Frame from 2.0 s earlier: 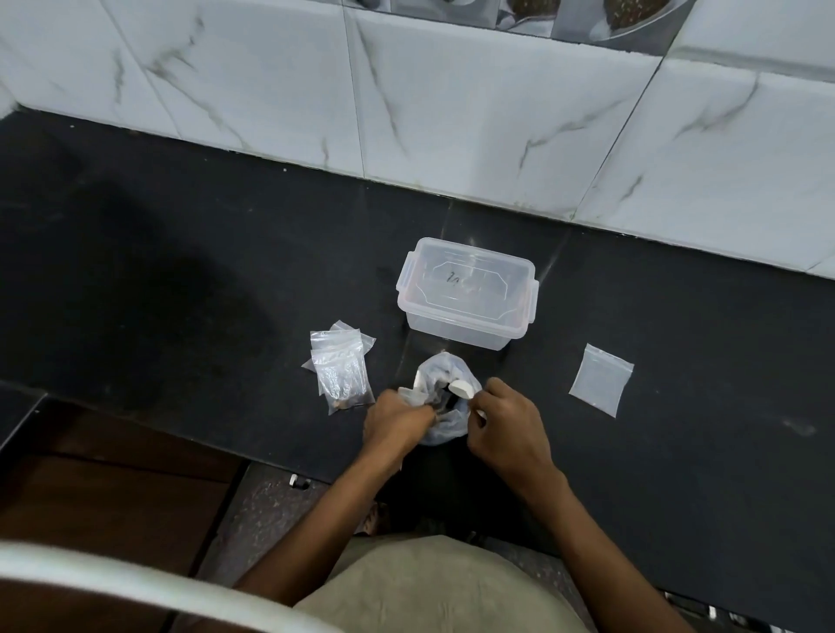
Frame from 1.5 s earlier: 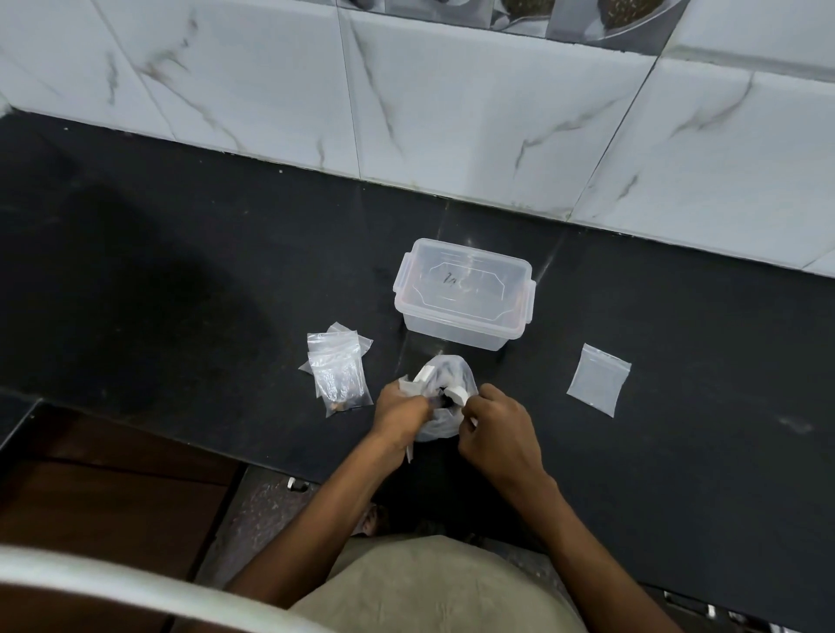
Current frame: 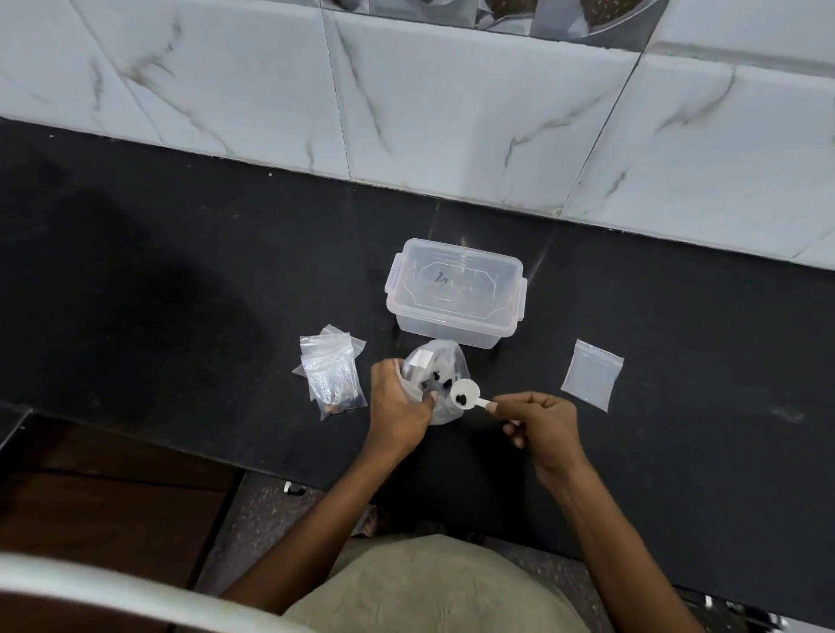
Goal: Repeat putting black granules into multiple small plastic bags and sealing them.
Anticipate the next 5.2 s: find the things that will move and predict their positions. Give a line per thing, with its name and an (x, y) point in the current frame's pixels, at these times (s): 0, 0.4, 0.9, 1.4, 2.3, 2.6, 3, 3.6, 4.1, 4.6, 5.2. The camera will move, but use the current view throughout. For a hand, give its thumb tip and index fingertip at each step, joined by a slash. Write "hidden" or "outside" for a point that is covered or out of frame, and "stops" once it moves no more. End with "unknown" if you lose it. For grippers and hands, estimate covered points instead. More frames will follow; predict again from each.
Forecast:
white plastic measuring scoop: (472, 397) (453, 378) (434, 373) (446, 364) (465, 353) (440, 376) (439, 376) (454, 391) stops
small clear zip bag: (408, 385) (405, 389) (408, 377) (421, 376) (404, 365) (388, 365) (394, 358) (435, 362) (449, 343) stops
open plastic bag of black granules: (437, 381) (416, 384) stops
left hand: (434, 392)/(412, 372) (434, 376)/(400, 362) (448, 384)/(403, 350) (457, 372)/(418, 347) (432, 365)/(399, 344) (422, 365)/(384, 341) (429, 354)/(396, 332) (436, 330)/(441, 312) (436, 318)/(432, 318) (445, 321)/(441, 321) (446, 325)/(450, 322)
right hand: (490, 410)/(492, 408) (474, 388)/(477, 388) (455, 384)/(461, 383) (464, 376)/(468, 370) (480, 365)/(481, 357) (446, 379)/(448, 373) (435, 374)/(447, 358) (453, 331)/(453, 331) (474, 318)/(473, 320) (468, 323)/(472, 322) (463, 327)/(467, 327)

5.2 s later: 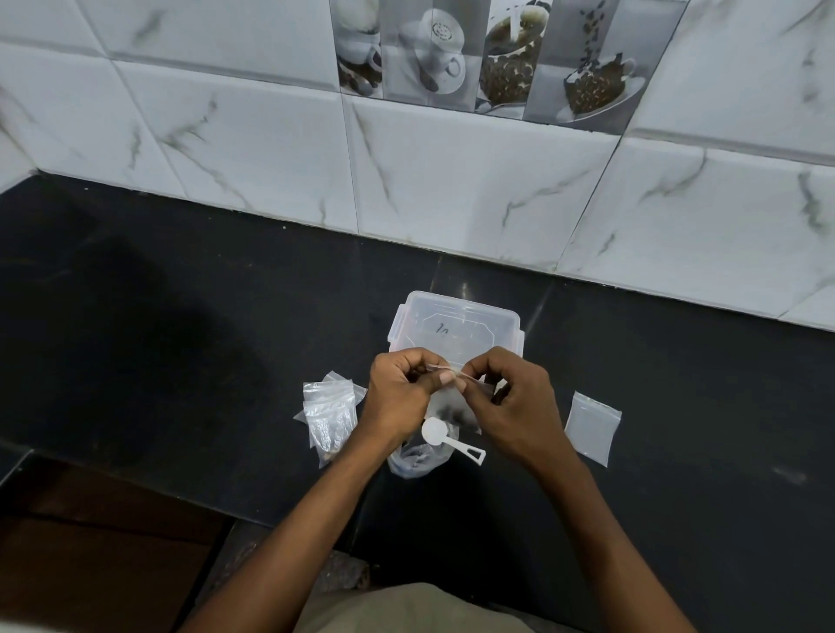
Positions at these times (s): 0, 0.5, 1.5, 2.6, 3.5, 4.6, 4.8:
small clear zip bag: (453, 398) (443, 403) (340, 429) (343, 397) (334, 425) stops
small clear zip bag: (592, 428) (592, 428) (592, 428) (592, 428) (586, 423) (536, 455) (526, 453)
left hand: (446, 375)/(450, 373) (428, 373)/(439, 373) (317, 408)/(323, 406) (341, 412)/(333, 369) (575, 447)/(573, 415) (538, 434)/(527, 420) (528, 431)/(516, 417)
right hand: (462, 379)/(466, 379) (463, 387)/(465, 389) (362, 408)/(348, 405) (346, 403)/(360, 379) (591, 441)/(613, 419) (552, 439)/(551, 425) (541, 436)/(539, 429)

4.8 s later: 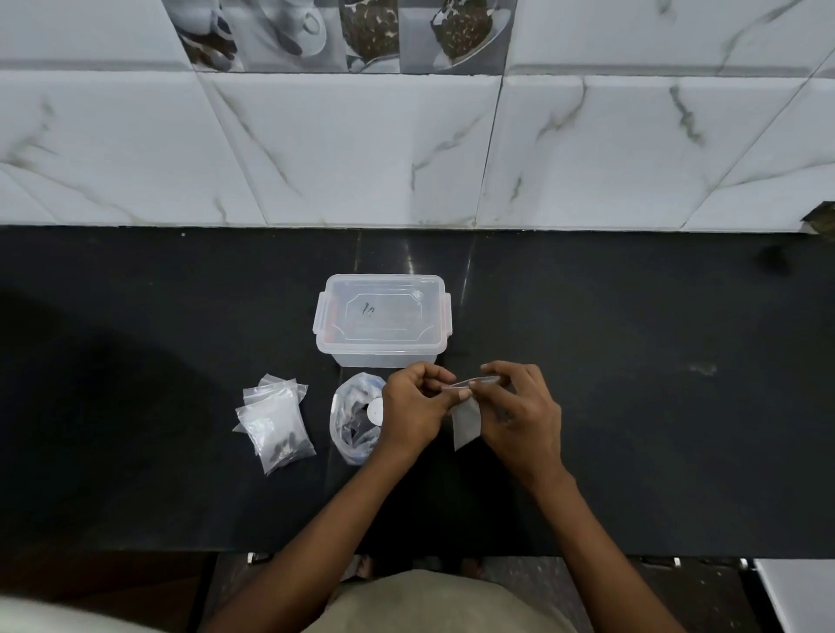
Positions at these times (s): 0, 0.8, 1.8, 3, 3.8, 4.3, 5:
white plastic measuring scoop: (377, 411) (377, 411) (388, 405) (387, 414) (391, 421) (386, 418) (383, 424)
small clear zip bag: (467, 412) (400, 409) (331, 418) (343, 431) (339, 439) (352, 464) (330, 443)
left hand: (466, 390)/(452, 380) (422, 416)/(434, 398) (360, 419)/(344, 419) (377, 415)/(355, 407) (367, 417)/(354, 401) (342, 419)/(341, 425) (366, 429)/(361, 417)
right hand: (478, 392)/(475, 386) (422, 398)/(414, 400) (396, 413)/(394, 403) (400, 426)/(404, 431) (405, 433)/(401, 439) (396, 429)/(390, 426) (398, 439)/(397, 438)

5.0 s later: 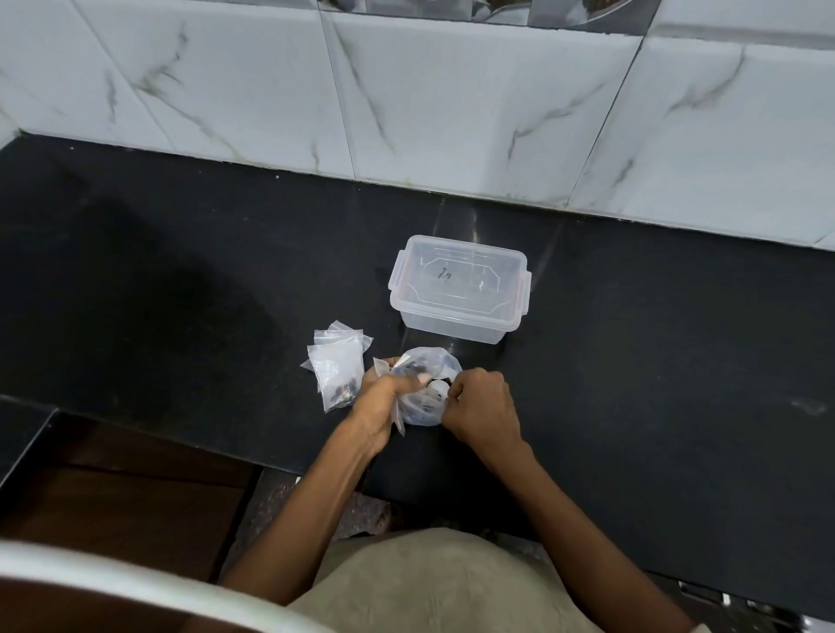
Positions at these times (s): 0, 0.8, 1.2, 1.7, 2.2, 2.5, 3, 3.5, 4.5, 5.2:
white plastic measuring scoop: (441, 389) (443, 391) (443, 392) (447, 391) (458, 386) (458, 376) (437, 385) (432, 398) stops
small clear zip bag: (390, 395) (388, 390) (398, 390) (391, 394) (393, 375) (399, 373) (390, 381) (382, 387) (381, 396) (379, 374)
left hand: (424, 390)/(421, 378) (407, 405)/(422, 365) (412, 396)/(410, 373) (423, 383)/(412, 370) (416, 375)/(404, 357) (421, 371)/(408, 354) (411, 385)/(403, 362) (408, 399)/(396, 371) (401, 397)/(389, 366) (433, 385)/(387, 362)
right hand: (453, 407)/(452, 405) (448, 406)/(452, 400) (450, 408)/(457, 410) (454, 408)/(462, 404) (468, 393)/(467, 390) (468, 383)/(469, 379) (445, 399)/(442, 398) (444, 412)/(437, 413) (441, 413)/(442, 412) (429, 411)/(439, 411)

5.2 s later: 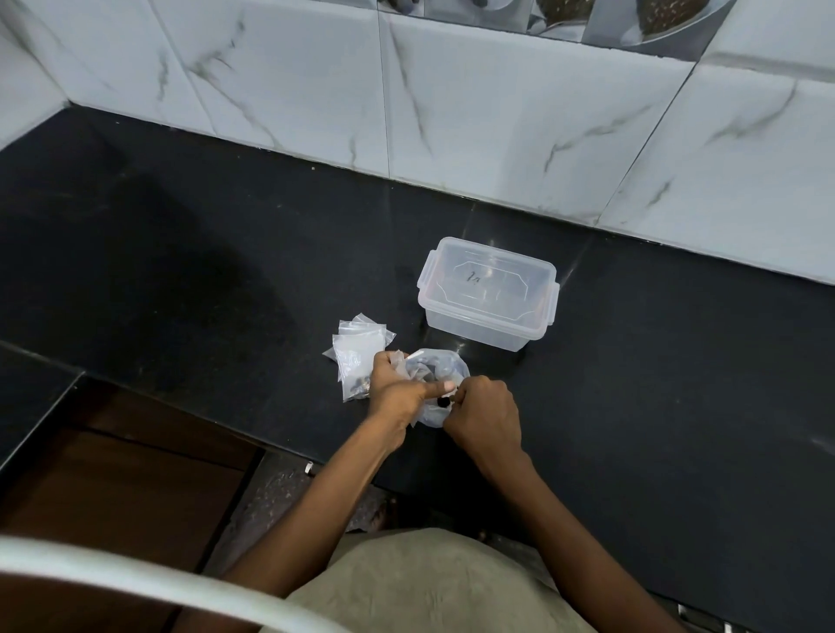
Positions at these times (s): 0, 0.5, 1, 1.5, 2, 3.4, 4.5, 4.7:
white plastic measuring scoop: (449, 397) (449, 390) (454, 387) (455, 387) (458, 384) (474, 388) (478, 400) (483, 400)
small clear zip bag: (402, 369) (399, 364) (417, 355) (419, 361) (418, 373) (429, 415) (432, 408) (428, 403)
open plastic bag of black granules: (437, 386) (439, 383) (451, 387) (450, 388) (452, 390) (461, 380) (470, 383) (468, 383)
left hand: (455, 385)/(410, 358) (428, 387)/(411, 363) (442, 380)/(445, 367) (435, 380)/(426, 374) (454, 396)/(437, 388) (474, 382)/(431, 383) (449, 398)/(460, 392) (449, 386)/(445, 382)
right hand: (448, 410)/(458, 411) (464, 401)/(461, 408) (472, 409)/(475, 411) (473, 427)/(470, 412) (474, 414)/(471, 410) (484, 420)/(475, 409) (490, 418)/(483, 411) (494, 413)/(488, 397)

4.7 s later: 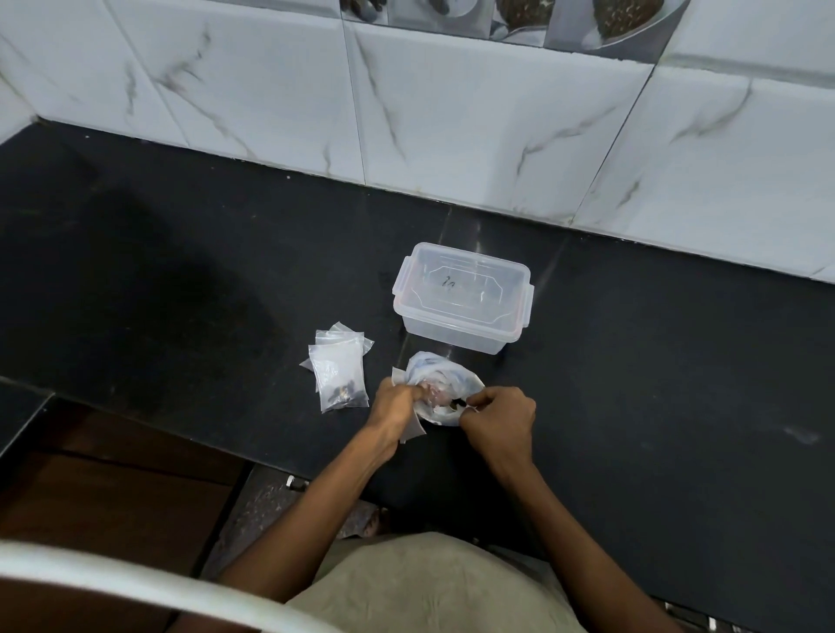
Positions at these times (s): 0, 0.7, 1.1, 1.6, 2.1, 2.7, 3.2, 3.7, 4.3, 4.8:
white plastic measuring scoop: (461, 405) (458, 406) (453, 407) (447, 408) (454, 418) (468, 433) (483, 387) (455, 373) (461, 371) (458, 348)
small clear zip bag: (407, 410) (413, 418) (408, 387) (399, 393) (406, 373) (414, 370) (413, 378) (439, 381) (451, 383) (454, 364)
open plastic bag of black granules: (441, 389) (436, 394) (437, 396) (434, 398) (445, 399) (453, 399) (459, 412) stops
left hand: (427, 392)/(425, 388) (452, 404)/(434, 385) (432, 390)/(428, 381) (410, 419)/(428, 398) (430, 395)/(419, 378) (433, 394)/(421, 378) (440, 385)/(409, 362) (465, 396)/(437, 361) (468, 397)/(446, 361) (479, 362)/(451, 341)
right hand: (472, 418)/(466, 402) (467, 425)/(461, 424) (464, 424)/(458, 412) (466, 426)/(454, 419) (466, 430)/(470, 423) (484, 445)/(483, 436) (496, 399)/(497, 393) (471, 386)/(471, 379) (480, 380)/(472, 371) (494, 377)/(484, 356)

